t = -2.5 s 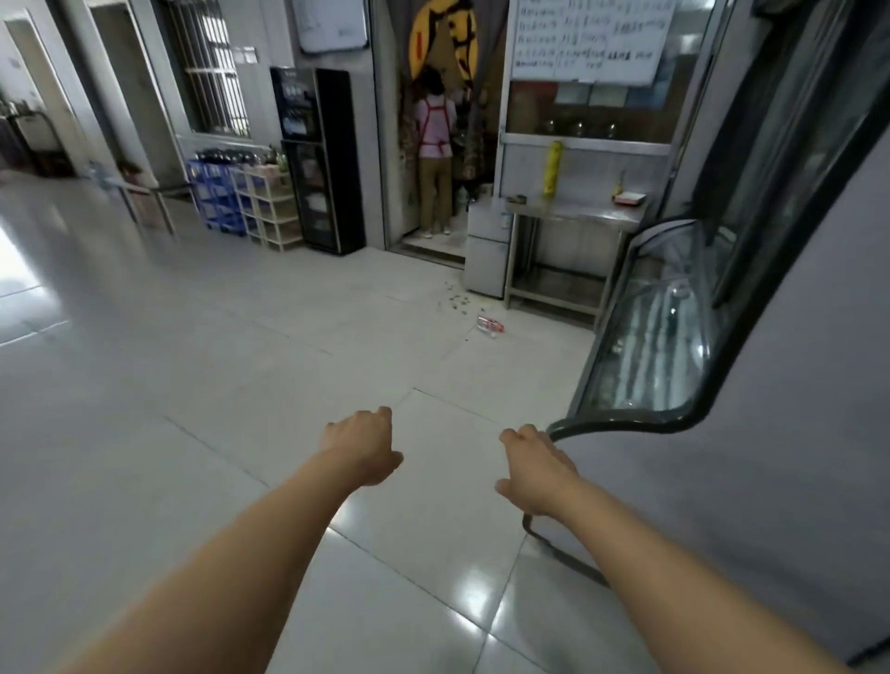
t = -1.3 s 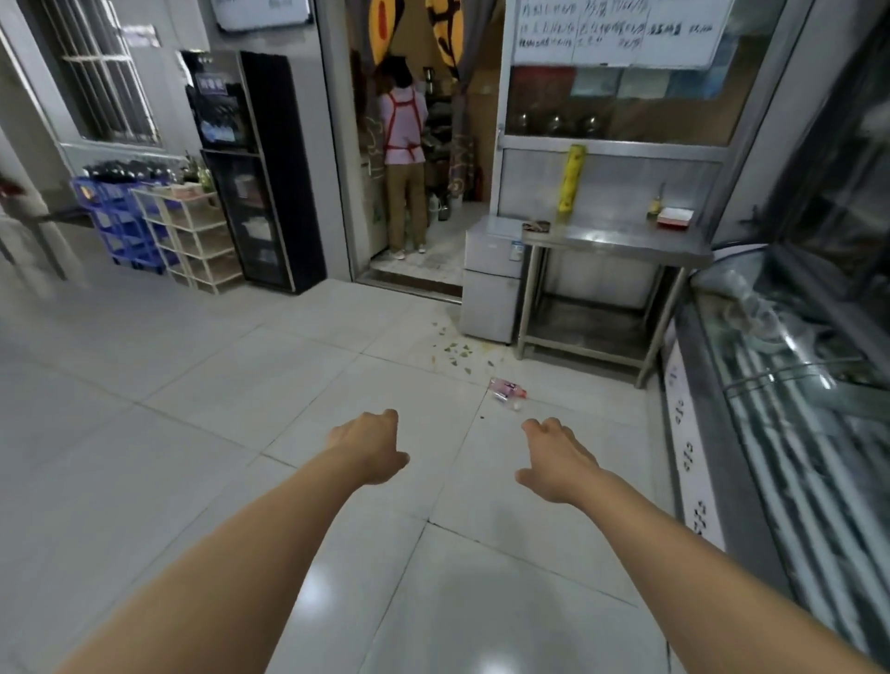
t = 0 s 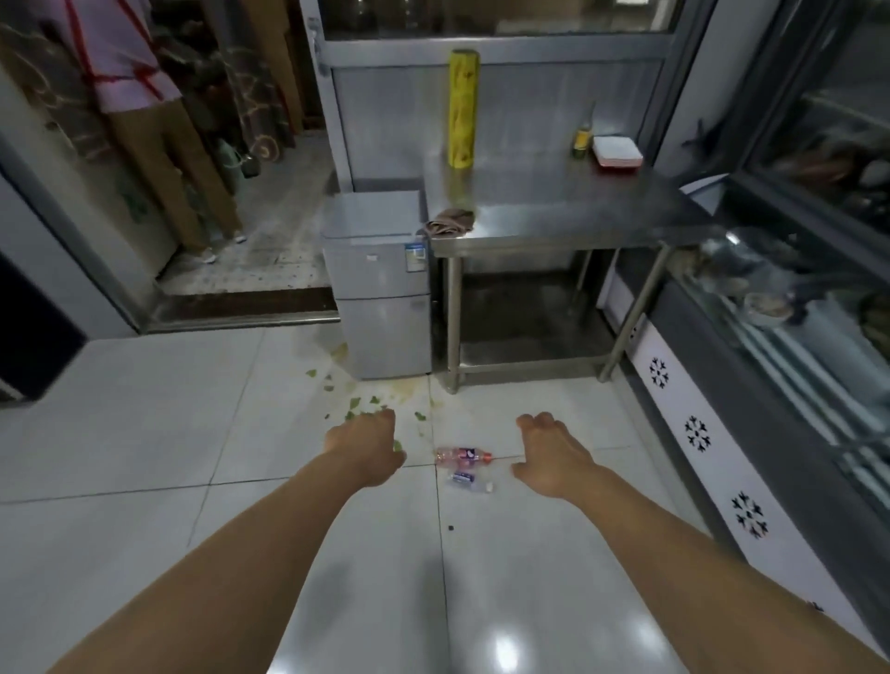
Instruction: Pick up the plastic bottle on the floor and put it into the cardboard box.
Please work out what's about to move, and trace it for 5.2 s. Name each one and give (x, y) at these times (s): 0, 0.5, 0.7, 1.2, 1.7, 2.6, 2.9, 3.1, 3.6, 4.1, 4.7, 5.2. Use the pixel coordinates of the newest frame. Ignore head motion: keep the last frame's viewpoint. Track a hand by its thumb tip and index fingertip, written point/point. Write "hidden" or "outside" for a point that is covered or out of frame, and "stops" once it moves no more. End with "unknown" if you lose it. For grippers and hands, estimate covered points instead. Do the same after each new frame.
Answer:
pink drink bottle with fruit label: (463, 457) (463, 457) (463, 457) (463, 457) (463, 457) (467, 440) (492, 398) (516, 361) (572, 309) (705, 446) hidden hidden
small clear bottle with blue label: (467, 481) (467, 481) (467, 481) (467, 481) (467, 481) (480, 478) (502, 446) (525, 416) (578, 377) (708, 560) hidden hidden
left hand: (403, 447)/(389, 421) (437, 393)/(431, 378) (443, 396)/(439, 384) (442, 419)/(443, 409) (444, 455)/(448, 441) (452, 452)/(451, 432) (476, 409)/(474, 391) (500, 374)/(497, 356) (538, 319)/(546, 294) (639, 435)/(668, 400) outside unknown
right hand: (513, 465)/(521, 421) (492, 415)/(504, 396) (491, 420)/(504, 407) (473, 449)/(486, 443) (465, 480)/(479, 464) (477, 480)/(493, 472) (499, 447)/(517, 440) (523, 417)/(545, 409) (566, 379)/(605, 375) (668, 551)/(762, 615) unknown

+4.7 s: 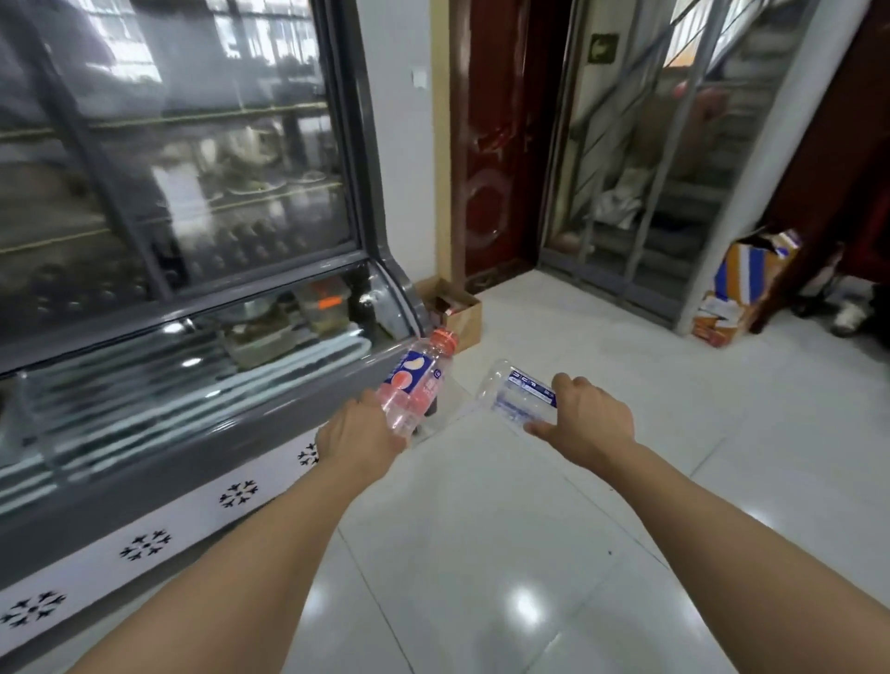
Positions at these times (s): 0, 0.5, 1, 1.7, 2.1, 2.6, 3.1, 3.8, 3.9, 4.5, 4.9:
pink drink bottle with fruit label: (414, 382) (504, 284) (529, 227) (529, 182) (522, 168) (502, 173) (464, 185) (456, 211) (458, 216) (461, 259) (455, 299)
small clear bottle with blue label: (524, 396) (589, 293) (596, 233) (574, 181) (560, 165) (528, 162) (481, 173) (446, 204) (447, 209) (449, 252) (440, 292)
left hand: (402, 433)/(371, 400) (500, 310)/(478, 289) (533, 241)/(514, 230) (537, 192)/(520, 186) (531, 176)/(517, 171) (515, 178)/(502, 176) (476, 189)/(466, 192) (468, 214)/(464, 220) (470, 218)/(467, 225) (471, 257)/(471, 266) (463, 296)/(464, 304)
right hand: (523, 415)/(556, 388) (589, 304)/(613, 289) (598, 240)/(613, 230) (577, 185)/(583, 177) (563, 169)/(568, 161) (532, 164)/(529, 159) (486, 174)/(481, 170) (451, 201)/(440, 201) (452, 206)/(441, 207) (453, 248)/(443, 249) (444, 289)/(433, 289)

